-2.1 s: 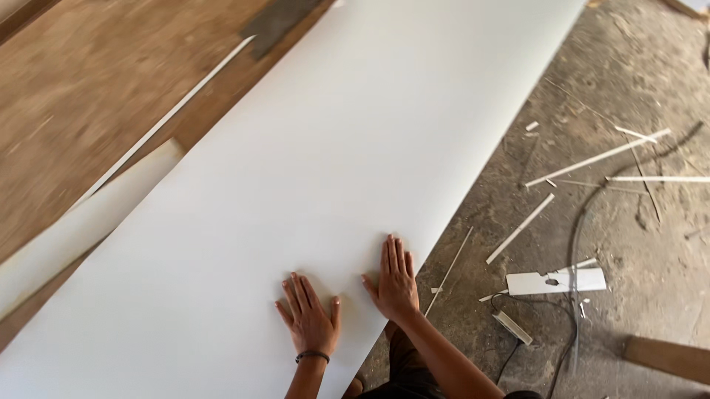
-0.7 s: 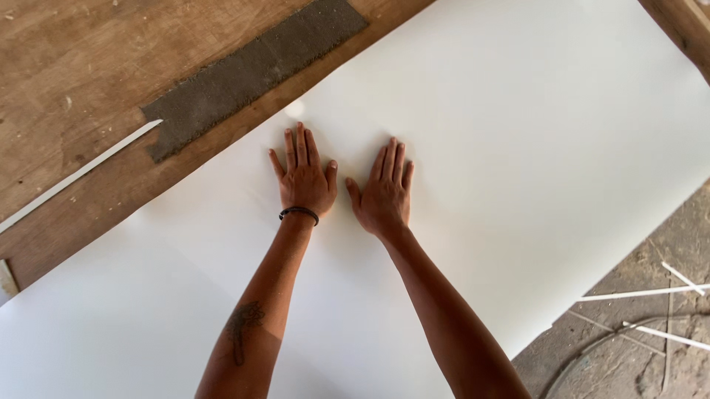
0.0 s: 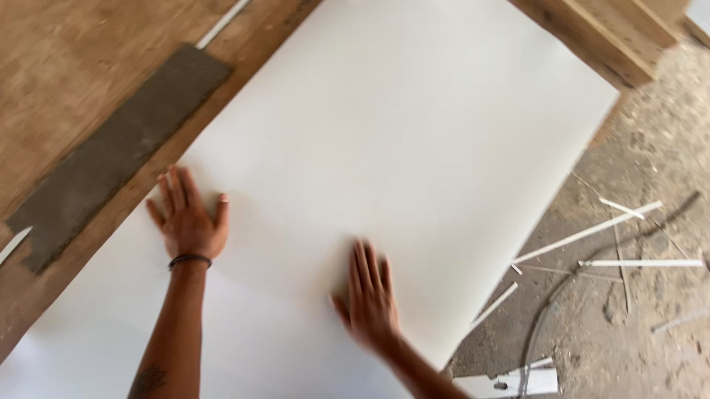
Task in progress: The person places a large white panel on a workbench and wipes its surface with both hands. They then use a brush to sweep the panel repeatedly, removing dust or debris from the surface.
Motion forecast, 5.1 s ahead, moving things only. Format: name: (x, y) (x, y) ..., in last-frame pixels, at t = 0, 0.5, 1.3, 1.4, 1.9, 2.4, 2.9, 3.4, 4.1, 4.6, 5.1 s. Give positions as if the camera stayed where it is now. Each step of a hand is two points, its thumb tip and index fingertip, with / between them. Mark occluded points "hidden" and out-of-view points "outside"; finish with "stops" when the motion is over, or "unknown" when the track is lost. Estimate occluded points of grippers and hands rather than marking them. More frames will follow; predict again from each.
left hand: (223, 198)/(183, 170) (402, 264)/(360, 226) (553, 94)/(542, 59) (568, 77)/(563, 43) (487, 77)/(464, 42) (407, 16)/outside outside outside (534, 25)/outside (623, 120)/(620, 90) (333, 100)/(298, 71)
right hand: (331, 293)/(352, 250) (442, 260)/(488, 240) (555, 108)/(599, 110) (562, 97)/(604, 98) (519, 100)/(563, 82) (426, 16)/outside outside outside (494, 157)/(533, 130) (502, 169)/(527, 133) (497, 101)/(540, 87)

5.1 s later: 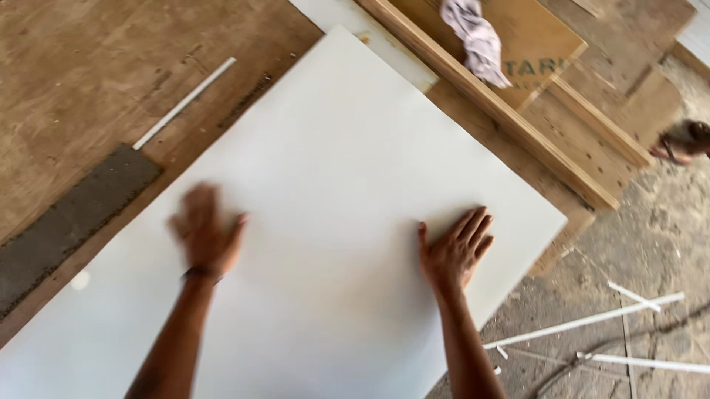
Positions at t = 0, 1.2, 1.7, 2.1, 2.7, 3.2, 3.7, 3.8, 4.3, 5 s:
left hand: (245, 217)/(212, 188) (106, 300)/(42, 304) outside outside (221, 203)/(188, 175) (311, 86)/(294, 57) (478, 165)/(480, 134) (506, 192)/(510, 158) (428, 322)/(430, 288) outside
right hand: (418, 225)/(470, 211) (131, 254)/(132, 206) outside outside (254, 163)/(257, 123) (327, 85)/(344, 56) (452, 237)/(484, 216) (472, 244)/(508, 228) (448, 271)/(476, 239) outside

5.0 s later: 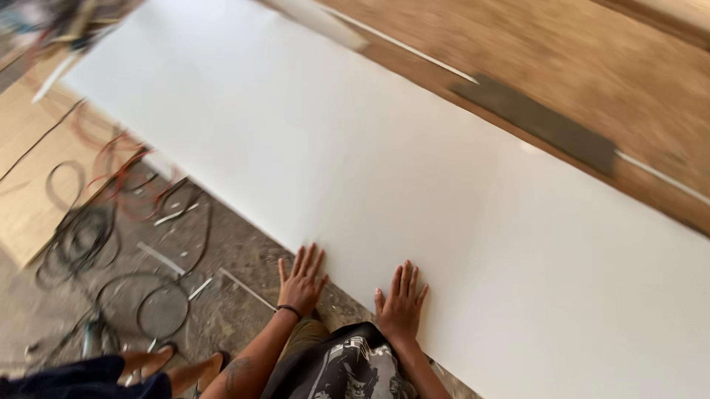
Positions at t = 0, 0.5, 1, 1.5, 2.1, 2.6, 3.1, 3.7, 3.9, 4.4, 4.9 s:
wooden brush-like squeegee with black edge: hidden hidden (74, 7) (74, 7) (86, 15) outside (107, 82) (114, 66) (122, 71) (91, 94) (146, 83)
left hand: (328, 273)/(323, 248) (194, 283)/(196, 280) (155, 140)/(155, 133) (106, 73)/(99, 69) (40, 73)/(44, 71) (69, 30)/(59, 18) (106, 69)/(118, 92) (86, 39)/(130, 55) (131, 74)/(139, 84) (87, 42)/(145, 64) (131, 88)/(152, 105)
right hand: (379, 289)/(400, 264) (265, 213)/(271, 187) (164, 124)/(172, 105) (103, 84)/(97, 66) (90, 21)/(114, 18) (102, 1)/(120, 9) (77, 39)/(101, 51) (155, 65)/(171, 77) (155, 54)/(157, 87) (116, 95)/(124, 117) (163, 91)/(162, 115)

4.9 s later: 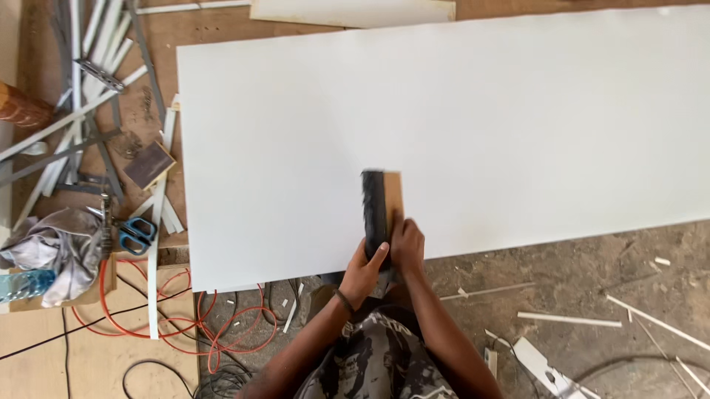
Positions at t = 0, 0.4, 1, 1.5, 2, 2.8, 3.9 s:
wooden brush-like squeegee with black edge: (383, 216) (458, 243) (467, 124) (307, 260) (437, 274) (536, 212) (534, 216)
left hand: (386, 234)/(385, 231) (441, 265)/(428, 273) (312, 254)/(280, 249) (255, 358)/(254, 355) (424, 269)/(408, 247) (495, 195)/(491, 197) (442, 189)/(428, 167)
right hand: (395, 209)/(395, 233) (465, 238)/(464, 245) (473, 152)/(479, 133) (323, 275)/(310, 261) (454, 290)/(443, 266) (503, 189)/(507, 197) (513, 192)/(513, 210)

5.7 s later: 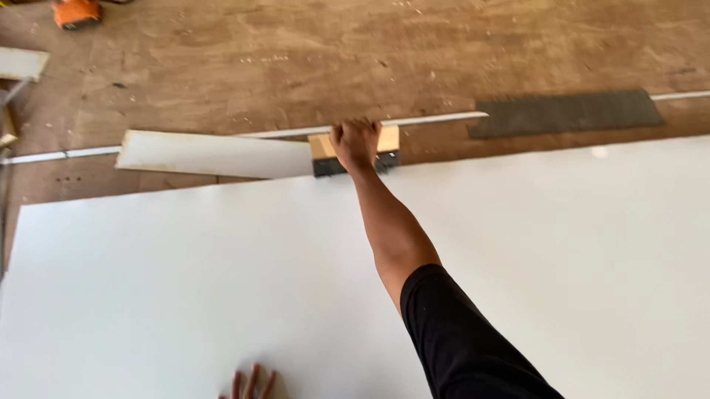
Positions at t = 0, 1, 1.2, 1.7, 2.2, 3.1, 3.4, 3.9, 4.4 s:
wooden brush-like squeegee with black edge: (355, 151) outside (448, 369) (416, 188) (424, 258) outside (478, 265) (454, 147) (534, 315)
left hand: outside/(276, 370) outside/(358, 378) outside/(359, 396) outside outside outside/(394, 368) outside/(395, 365) (412, 388)/(390, 358) (406, 398)/(395, 367)
right hand: (339, 125)/(343, 135) outside (430, 339)/(431, 358) (403, 167)/(406, 182) (408, 237)/(411, 248) (474, 368)/(477, 386) (464, 241)/(466, 259) (440, 123)/(442, 137) (514, 286)/(518, 307)

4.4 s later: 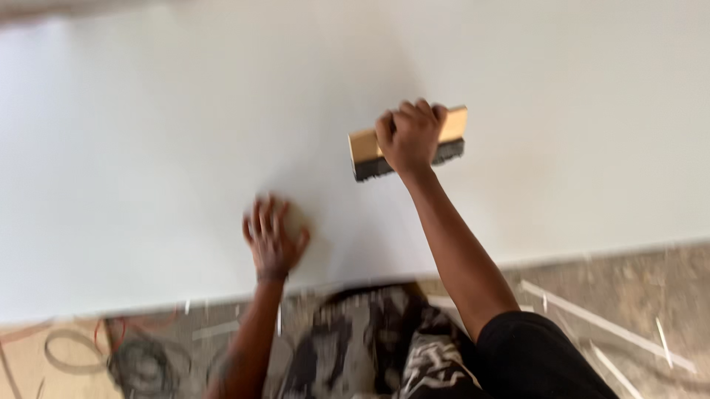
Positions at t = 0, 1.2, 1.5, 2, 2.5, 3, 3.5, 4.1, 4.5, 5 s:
wooden brush-like squeegee with black edge: (408, 143) (431, 58) outside (449, 42) (490, 252) (489, 221) (492, 55) outside (501, 220) (492, 207)
left hand: (302, 230)/(287, 203) (359, 230)/(342, 202) (356, 232)/(338, 211) (366, 314)/(349, 284) (389, 220)/(373, 192) (401, 224)/(385, 193) (399, 301)/(378, 273) (381, 271)/(364, 244) (380, 191)/(359, 163) (405, 187)/(388, 156)
right hand: (391, 113)/(394, 135) (420, 30)/(420, 50) outside (437, 8)/(443, 29) (474, 224)/(474, 239) (473, 193)/(472, 211) (477, 18)/(478, 40) outside (488, 191)/(484, 213) (477, 177)/(473, 199)

